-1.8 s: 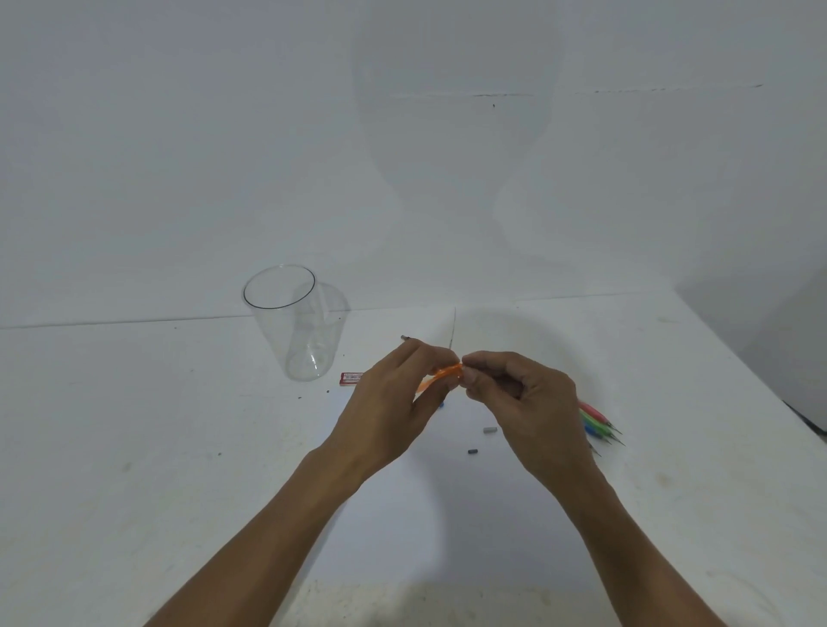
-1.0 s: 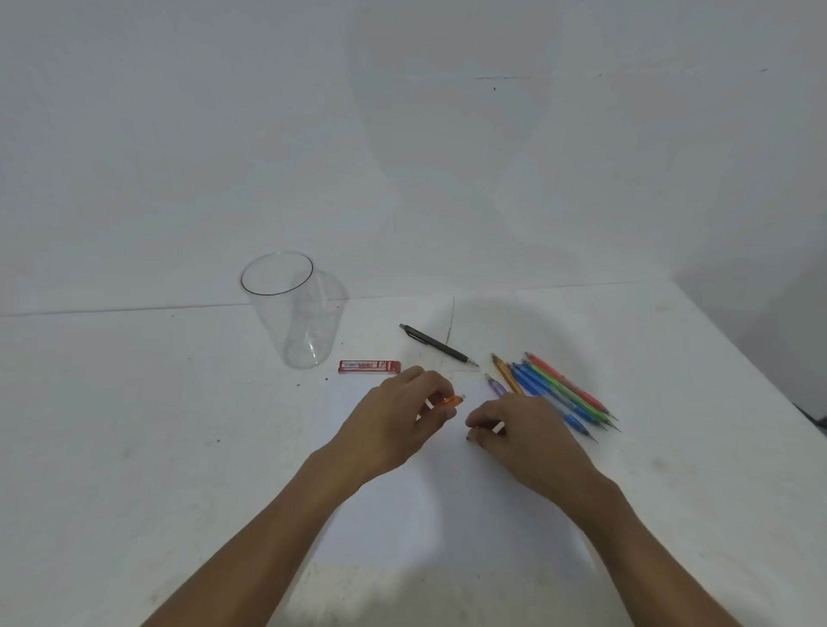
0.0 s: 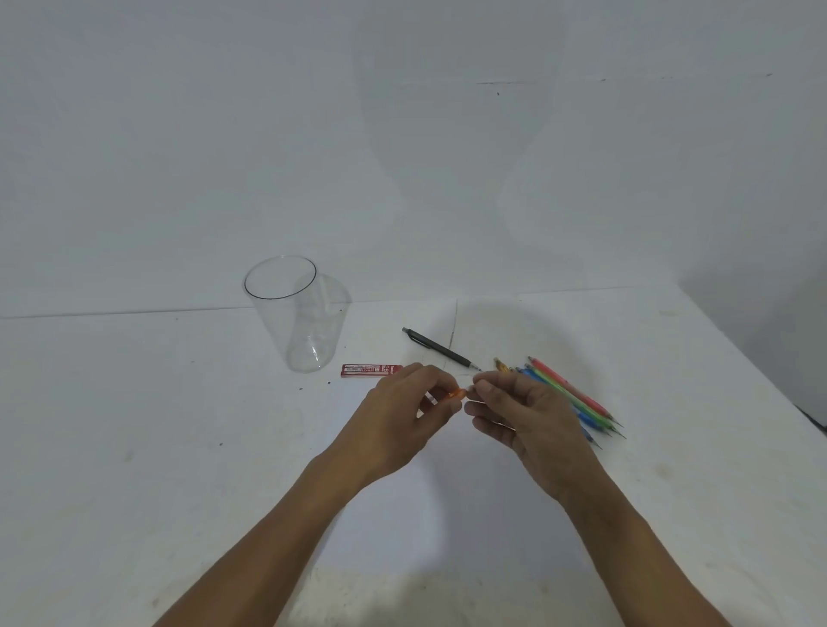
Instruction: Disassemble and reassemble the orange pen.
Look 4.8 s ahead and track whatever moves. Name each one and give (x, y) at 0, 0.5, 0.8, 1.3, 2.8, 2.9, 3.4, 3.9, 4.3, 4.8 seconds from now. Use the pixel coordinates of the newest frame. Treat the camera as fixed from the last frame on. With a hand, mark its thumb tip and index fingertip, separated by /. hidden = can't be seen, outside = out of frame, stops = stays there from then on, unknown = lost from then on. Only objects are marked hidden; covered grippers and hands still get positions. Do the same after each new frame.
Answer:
orange mechanical pencil: (452, 396) (456, 394) (455, 395) (455, 392) (450, 408) (451, 408) (456, 396) (460, 401) (458, 396) (504, 378)
small translucent pencil cap: hidden hidden hidden hidden hidden hidden (473, 388) (472, 395) (504, 367) (545, 332)
left hand: (459, 398)/(459, 392) (462, 396)/(462, 391) (463, 398)/(462, 391) (461, 394)/(461, 388) (449, 405)/(451, 407) (450, 407)/(452, 407) (454, 394)/(463, 391) (455, 398)/(467, 394) (460, 397)/(463, 392) (439, 371)/(455, 385)
right hand: (483, 386)/(473, 381) (483, 384)/(472, 376) (482, 382)/(472, 377) (481, 379)/(471, 373) (487, 412)/(481, 401) (486, 408)/(480, 400) (481, 392)/(473, 385) (478, 395)/(471, 388) (475, 394)/(473, 380) (537, 334)/(521, 333)

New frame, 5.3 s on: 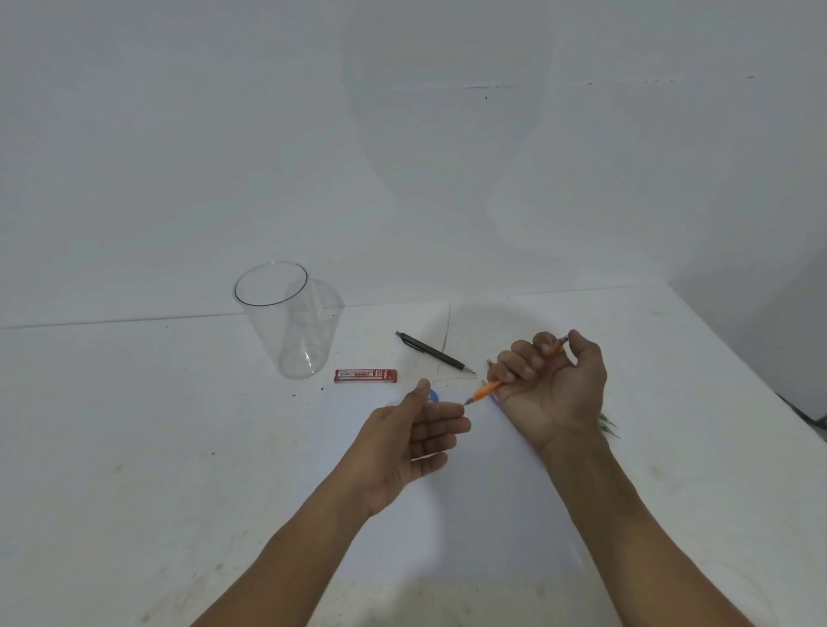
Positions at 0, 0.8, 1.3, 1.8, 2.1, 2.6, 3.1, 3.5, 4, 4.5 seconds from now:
small translucent pencil cap: (565, 339) (563, 347) (562, 343) (568, 342) (567, 345) (567, 350) (569, 349) (569, 350) (564, 349) (527, 322)
left hand: (430, 380)/(463, 411) (430, 383)/(462, 412) (429, 379)/(465, 407) (430, 378)/(466, 407) (428, 379)/(464, 408) (418, 374)/(472, 410) (412, 373)/(466, 411) (409, 369)/(469, 409) (413, 371)/(470, 412) (446, 397)/(461, 406)
right hand: (562, 332)/(547, 354) (560, 337)/(548, 357) (563, 333)/(549, 352) (568, 331)/(550, 353) (566, 333)/(555, 354) (566, 337)/(554, 357) (569, 336)/(555, 357) (569, 337)/(555, 356) (563, 336)/(553, 356) (520, 335)/(511, 331)

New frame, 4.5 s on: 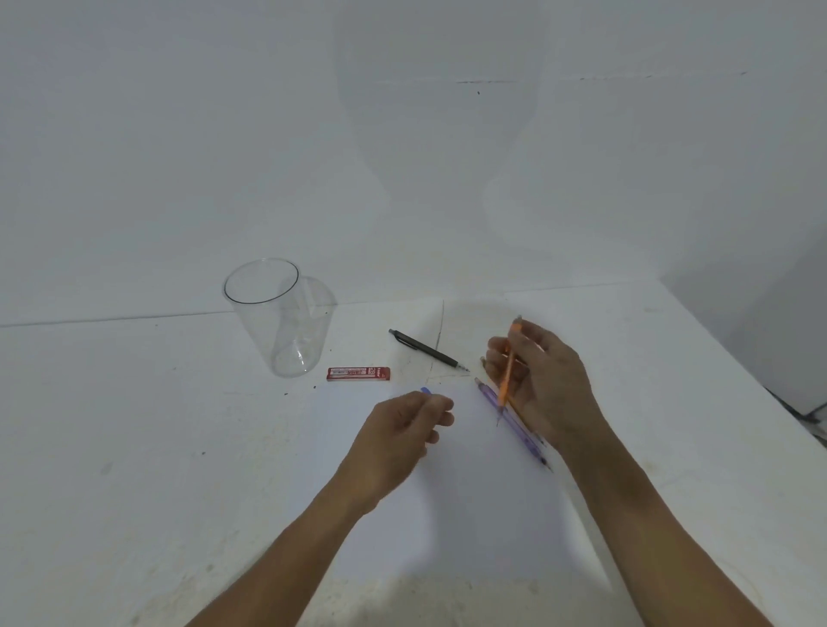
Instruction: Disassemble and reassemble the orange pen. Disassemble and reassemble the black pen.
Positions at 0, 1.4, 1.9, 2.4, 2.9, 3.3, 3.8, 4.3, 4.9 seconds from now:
orange mechanical pencil: (508, 370) (446, 434) stops
black mechanical pencil: (428, 350) (403, 338) (417, 313) (465, 404) (446, 407) (420, 443) (418, 470) (363, 476) (338, 479)
small translucent pencil cap: (519, 319) (441, 399) stops
small gray pencil cap: hidden (392, 331) (401, 296) (470, 342) (467, 369) (450, 407) hidden hidden (440, 446)
left hand: (438, 394)/(454, 404) (429, 424)/(430, 412) (431, 424)/(430, 413) (410, 398)/(417, 390) (439, 412)/(439, 388) (423, 436)/(433, 415) (433, 446)/(436, 429) (397, 448)/(405, 436) (394, 452)/(402, 435)
right hand: (513, 332)/(503, 328) (404, 333)/(412, 332) (416, 309)/(418, 311) (470, 371)/(460, 372) (450, 396)/(441, 390) (443, 414)/(443, 403) (442, 431)/(437, 425) (438, 434)/(436, 428) (429, 448)/(432, 430)

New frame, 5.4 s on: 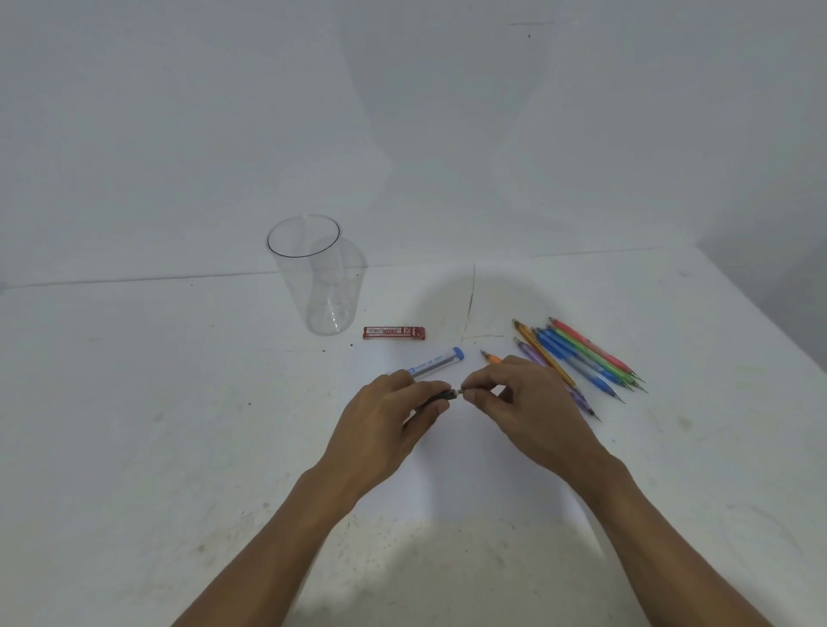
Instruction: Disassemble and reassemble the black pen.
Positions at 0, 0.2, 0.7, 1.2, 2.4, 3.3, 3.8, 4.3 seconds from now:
black mechanical pencil: (429, 402) (423, 403) (436, 425) (412, 436) stops
clear lead case with blue cap: (434, 363) (434, 363) (434, 363) (434, 363) (449, 343) (448, 337) (450, 335) (450, 355)
small dark eraser plug: (460, 390) (474, 394) (474, 421) stops
left hand: (444, 401)/(451, 386) (439, 402)/(446, 388) (441, 422)/(444, 405) (441, 391)/(442, 374) (453, 333)/(454, 330) (442, 316)/(456, 323) (442, 326)/(449, 331) (447, 343)/(451, 348)
right hand: (469, 388)/(460, 383) (477, 393)/(472, 387) (473, 414)/(472, 406) (479, 407)/(475, 393) (474, 333)/(474, 314) (466, 354)/(451, 348) (481, 340)/(472, 334) (486, 328)/(479, 328)

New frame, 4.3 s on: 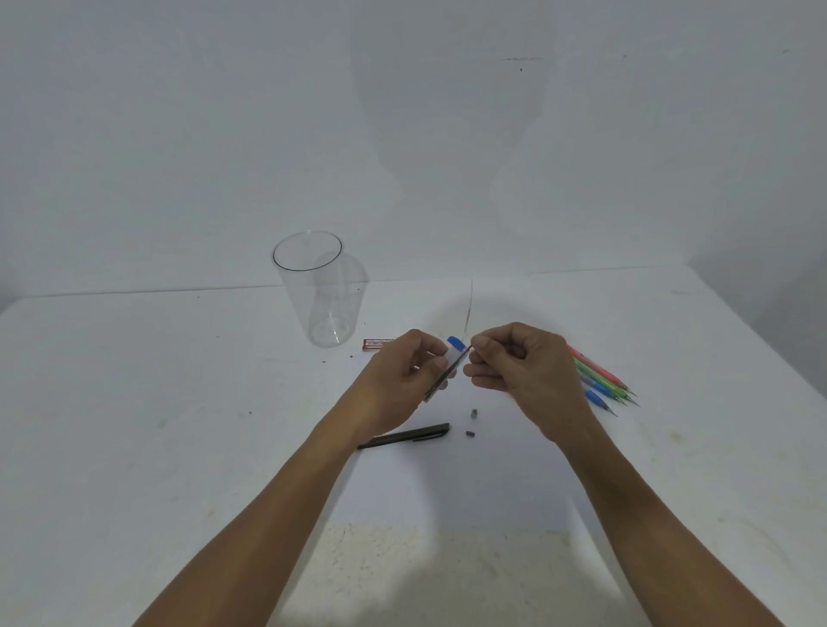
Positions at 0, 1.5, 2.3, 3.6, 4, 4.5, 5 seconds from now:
clear lead case with blue cap: (445, 366) (438, 354) (433, 358) stops
thin pencil lead: (467, 350) (472, 334) (468, 340) hidden (466, 337) (488, 312) (487, 314)
left hand: (442, 354)/(446, 359) (437, 347)/(445, 351) (451, 357)/(447, 341) (456, 342)/(456, 352) (453, 343)/(453, 351) (445, 341)/(447, 349) (454, 345)/(453, 328)
right hand: (479, 340)/(473, 341) (493, 315)/(490, 321) (485, 322)/(486, 329) (468, 338)/(464, 336) (476, 329)/(472, 330) (514, 301)/(507, 301) (514, 305)/(505, 306)

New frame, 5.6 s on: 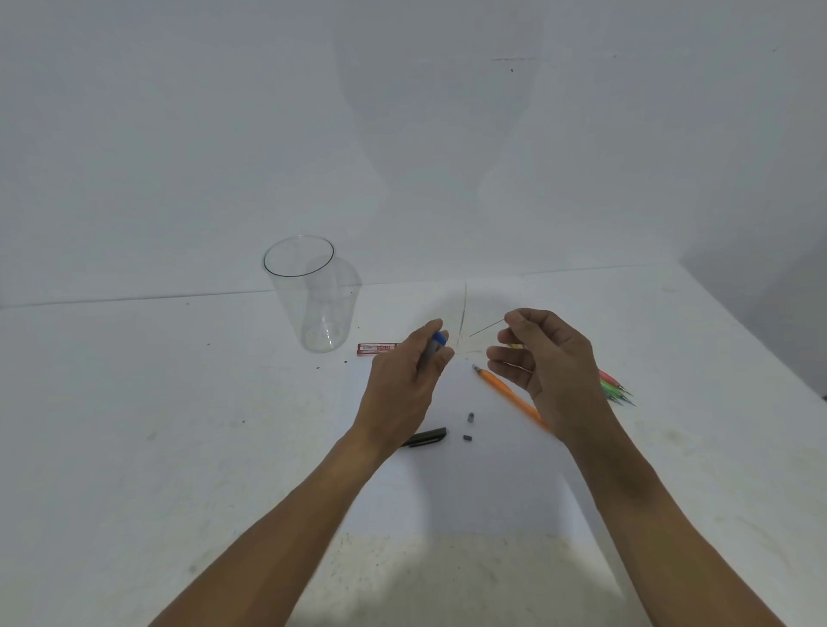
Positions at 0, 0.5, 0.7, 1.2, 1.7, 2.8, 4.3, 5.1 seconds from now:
black mechanical pencil: (411, 441) (411, 441) (411, 441) (411, 441) (411, 441) (450, 343) (428, 351) (446, 356)
clear lead case with blue cap: (430, 350) (433, 377) (439, 378) hidden hidden (448, 381) (448, 381) hidden
thin pencil lead: (487, 327) (490, 353) (493, 360) hidden hidden hidden hidden hidden
left hand: (446, 346)/(442, 320) (442, 377)/(440, 349) (448, 375)/(445, 359) (465, 378)/(470, 381) (459, 400)/(457, 385) (464, 345)/(461, 334) (460, 348)/(458, 337) (464, 357)/(461, 350)
right hand: (512, 319)/(504, 318) (510, 344)/(501, 345) (509, 350)/(502, 352) (492, 361)/(484, 363) (471, 384)/(467, 383) (486, 340)/(485, 330) (471, 349)/(469, 337) (475, 353)/(473, 339)

